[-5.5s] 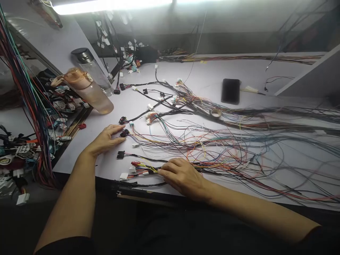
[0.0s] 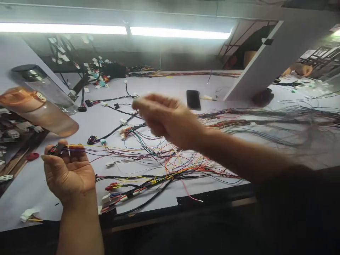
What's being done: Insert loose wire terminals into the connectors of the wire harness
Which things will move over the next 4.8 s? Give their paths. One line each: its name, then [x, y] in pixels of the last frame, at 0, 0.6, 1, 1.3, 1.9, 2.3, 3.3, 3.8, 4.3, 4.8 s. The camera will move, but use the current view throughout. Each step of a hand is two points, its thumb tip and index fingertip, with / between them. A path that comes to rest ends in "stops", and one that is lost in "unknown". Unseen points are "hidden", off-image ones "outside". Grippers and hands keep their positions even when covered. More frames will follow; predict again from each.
large black multi-pin connector: [57, 149] [63, 153] [66, 155] [74, 153] [79, 151] [79, 154] [96, 153] [100, 155] [101, 156] [100, 157]
small black connector on taped branch: [92, 140] [92, 140] [92, 140] [92, 140] [92, 140] [92, 140] [92, 140] [92, 140] [92, 143] [86, 144]
thin wire with metal terminal: hidden [85, 153] [86, 157] [92, 153] [90, 154] [90, 156] [106, 154] [108, 165] stops
left hand: [44, 153]/[51, 150] [49, 162]/[61, 149] [55, 164]/[68, 150] [62, 161]/[75, 150] [68, 158]/[80, 150] [72, 160]/[83, 149] [92, 158]/[94, 149] [87, 153]/[94, 145] [93, 147]/[91, 137] [83, 147]/[82, 139]

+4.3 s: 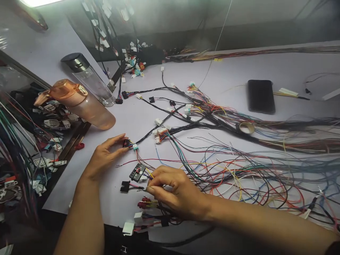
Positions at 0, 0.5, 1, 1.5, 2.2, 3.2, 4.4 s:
large black multi-pin connector: [138, 172] [137, 174] [137, 175] [137, 174] [141, 188] [153, 199] [155, 204]
thin wire with metal terminal: [146, 188] [146, 191] [147, 191] [147, 190] [159, 217] [167, 224] [175, 226]
left hand: [128, 148]/[125, 135] [118, 150]/[118, 139] [118, 152]/[117, 139] [125, 153]/[122, 141] [132, 202]/[140, 173] [150, 221]/[148, 187] [149, 219]/[154, 188]
right hand: [150, 189]/[149, 195] [150, 192]/[149, 198] [151, 191]/[150, 200] [150, 191]/[151, 198] [164, 221]/[161, 220] [172, 224]/[174, 235] [177, 224]/[181, 240]

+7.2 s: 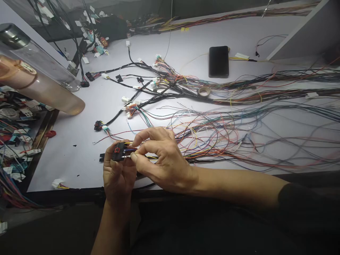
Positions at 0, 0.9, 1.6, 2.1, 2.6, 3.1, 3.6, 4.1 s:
large black multi-pin connector: [118, 152] [122, 151] [122, 150] [124, 150] [125, 149] [127, 151] [129, 152] [130, 151]
left hand: [114, 161]/[117, 145] [115, 159]/[120, 145] [115, 158]/[121, 145] [118, 157]/[124, 143] [122, 158]/[121, 144] [124, 160]/[123, 145] [126, 160]/[124, 146] [128, 158]/[126, 145]
right hand: [134, 155]/[138, 162] [132, 155]/[137, 161] [131, 157]/[134, 157] [133, 151]/[135, 153] [134, 151]/[138, 156] [133, 156]/[137, 157] [137, 154]/[139, 160] [140, 150]/[139, 154]

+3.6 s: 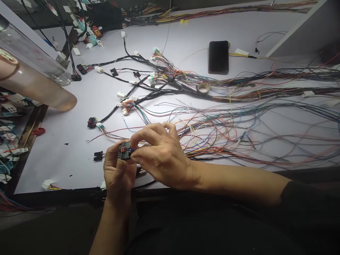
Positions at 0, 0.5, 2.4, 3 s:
large black multi-pin connector: [125, 151] [125, 150] [59, 135] [69, 141]
left hand: [122, 160]/[120, 145] [124, 158]/[122, 144] [40, 142]/[59, 131] [59, 145]/[68, 135]
right hand: [133, 153]/[135, 160] [136, 150]/[135, 153] [165, 156]/[159, 149] [109, 123]/[107, 122]

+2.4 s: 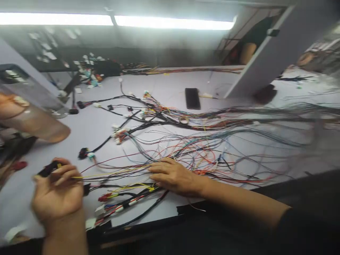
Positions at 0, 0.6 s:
large black multi-pin connector: [49, 169] [56, 175]
left hand: [27, 179]/[51, 165] [45, 181]/[57, 169]
right hand: [154, 183]/[149, 177] [102, 154]/[100, 153]

